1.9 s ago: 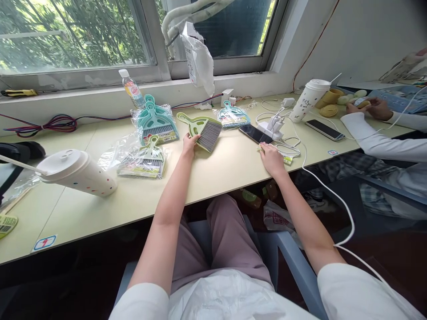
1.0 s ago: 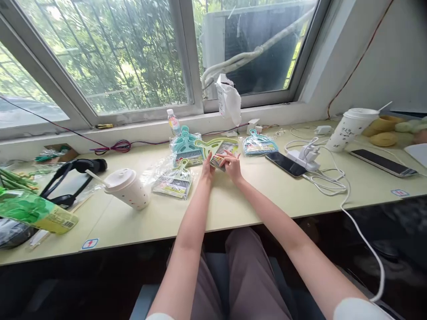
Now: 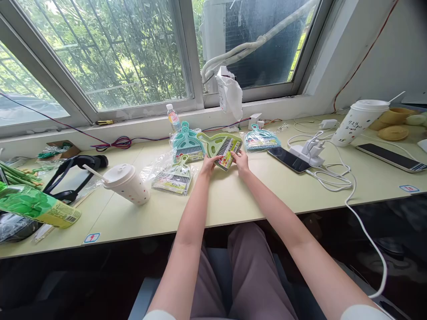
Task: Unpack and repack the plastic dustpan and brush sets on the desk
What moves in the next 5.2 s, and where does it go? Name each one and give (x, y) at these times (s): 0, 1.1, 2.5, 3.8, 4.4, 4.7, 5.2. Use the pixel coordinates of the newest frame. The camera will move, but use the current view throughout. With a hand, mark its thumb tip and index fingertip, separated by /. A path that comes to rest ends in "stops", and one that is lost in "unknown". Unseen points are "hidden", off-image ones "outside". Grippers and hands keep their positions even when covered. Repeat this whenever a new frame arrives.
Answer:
green dustpan and brush set: (222, 148) (226, 150) (238, 146) (243, 145) (229, 147) (226, 153) (222, 152)
colorful paper label card: (229, 155) (232, 157) (243, 151) (247, 150) (236, 152) (233, 156) (230, 156)
clear plastic bag: (155, 169) (158, 168) (205, 146) (209, 153) (191, 147) (189, 141) (194, 140)
left hand: (222, 156)/(214, 147) (179, 157)/(184, 153) (197, 155)/(201, 149) (201, 155)/(202, 151) (192, 151)/(194, 151) (185, 152)/(186, 149) (199, 149)/(198, 145)
right hand: (230, 152)/(233, 149) (233, 154)/(234, 153) (244, 151)/(245, 150) (249, 150)/(251, 150) (237, 150)/(238, 149) (234, 153)/(235, 151) (231, 154)/(231, 153)

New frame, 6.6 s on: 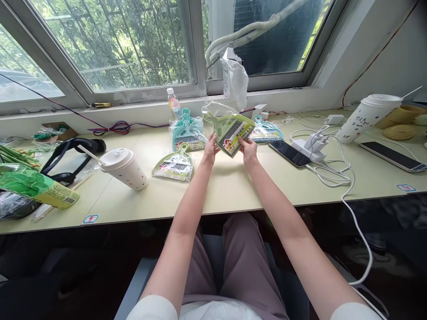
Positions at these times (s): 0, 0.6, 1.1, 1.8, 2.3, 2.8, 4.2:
green dustpan and brush set: (232, 131) (234, 127) (235, 126) (238, 125) (233, 128) (236, 128) (241, 132)
clear plastic bag: (224, 120) (230, 119) (232, 120) (236, 122) (231, 124) (233, 126) (241, 130)
left hand: (216, 134)/(216, 132) (231, 140)/(228, 136) (237, 146)/(234, 139) (242, 146)/(239, 140) (223, 134)/(227, 136) (238, 141)/(238, 143) (236, 145)/(235, 141)
right hand: (237, 136)/(239, 136) (240, 134)/(241, 134) (241, 134)/(243, 133) (244, 133)/(246, 133) (240, 135)/(242, 134) (243, 134)/(246, 134) (256, 131)/(257, 131)

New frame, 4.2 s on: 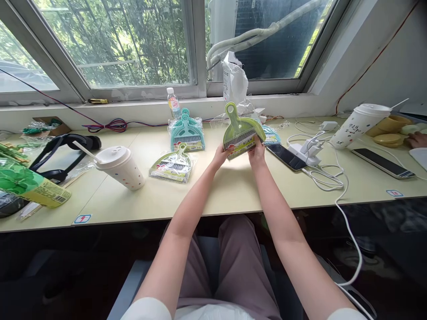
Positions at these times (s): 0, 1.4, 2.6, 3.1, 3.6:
left hand: (236, 148)/(234, 143) (229, 140)/(227, 137) (244, 157)/(247, 146) (235, 145)/(231, 136) (238, 146)/(230, 138)
right hand: (255, 134)/(256, 134) (239, 139)/(243, 136) (245, 137)/(247, 131) (243, 139)/(247, 136) (245, 139)/(247, 136)

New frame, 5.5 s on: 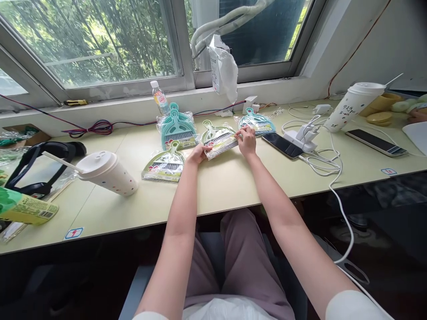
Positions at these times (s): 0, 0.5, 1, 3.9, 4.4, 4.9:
green dustpan and brush set: (218, 140) (216, 137) (218, 138) (224, 138) (223, 137) (230, 132)
colorful paper label card: (221, 147) (218, 141) (220, 143) (225, 144) (224, 145) (231, 141)
clear plastic bag: (218, 140) (216, 138) (218, 138) (224, 138) (223, 137) (230, 132)
right hand: (235, 133)/(234, 136) (234, 131)/(232, 131) (239, 129)/(233, 132) (233, 140)/(236, 133) (233, 141)/(236, 136) (241, 141)/(247, 134)

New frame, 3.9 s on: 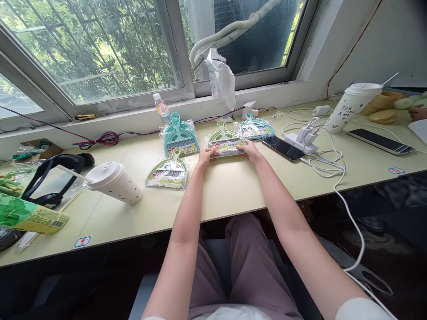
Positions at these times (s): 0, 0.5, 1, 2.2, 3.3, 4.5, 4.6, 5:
green dustpan and brush set: (225, 144) (223, 143) (229, 138) (256, 126) stops
green dustpan and brush set: (168, 172) (168, 172) (168, 172) (168, 172) (168, 172) (168, 172) (168, 172) (202, 165)
colorful paper label card: (226, 150) (225, 151) (230, 147) (256, 134) stops
clear plastic bag: (225, 144) (223, 143) (229, 138) (256, 126) stops
colorful paper label card: (166, 181) (166, 181) (166, 181) (166, 181) (166, 181) (166, 181) (166, 181) (204, 176)
clear plastic bag: (168, 173) (168, 173) (168, 173) (168, 173) (168, 173) (168, 173) (168, 173) (202, 166)
left hand: (219, 145)/(219, 153) (216, 149)/(206, 141) (219, 145)/(220, 146) (238, 134)/(238, 133) (245, 136)/(243, 129) (199, 156)/(195, 148) (190, 158)/(183, 151) (212, 156)/(216, 145)
right hand: (233, 146)/(236, 139) (234, 147)/(237, 142) (242, 146)/(247, 140) (268, 130)/(275, 128) (272, 137)/(277, 133) (266, 138)/(276, 128) (266, 135)/(270, 127) (213, 157)/(213, 164)

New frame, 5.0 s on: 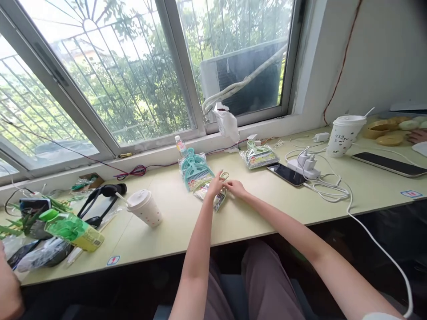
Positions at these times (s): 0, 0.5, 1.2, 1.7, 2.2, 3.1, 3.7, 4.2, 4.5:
green dustpan and brush set: (213, 191) (224, 181) (220, 172) (218, 168) (208, 166) (223, 170) (228, 169) (224, 171) (230, 175)
colorful paper label card: (215, 201) (221, 191) (221, 184) (222, 178) (273, 165) (292, 185) stops
clear plastic bag: (213, 192) (224, 183) (220, 175) (219, 169) (210, 167) (211, 166) (172, 182) (167, 187) (167, 187)
right hand: (223, 184)/(223, 191) (231, 170)/(230, 171) (230, 175)/(229, 174) (228, 174)/(230, 179) (252, 161)/(245, 169) (232, 169)/(241, 165) (239, 169)/(245, 167) (236, 169)/(241, 168) (240, 168)/(242, 163)

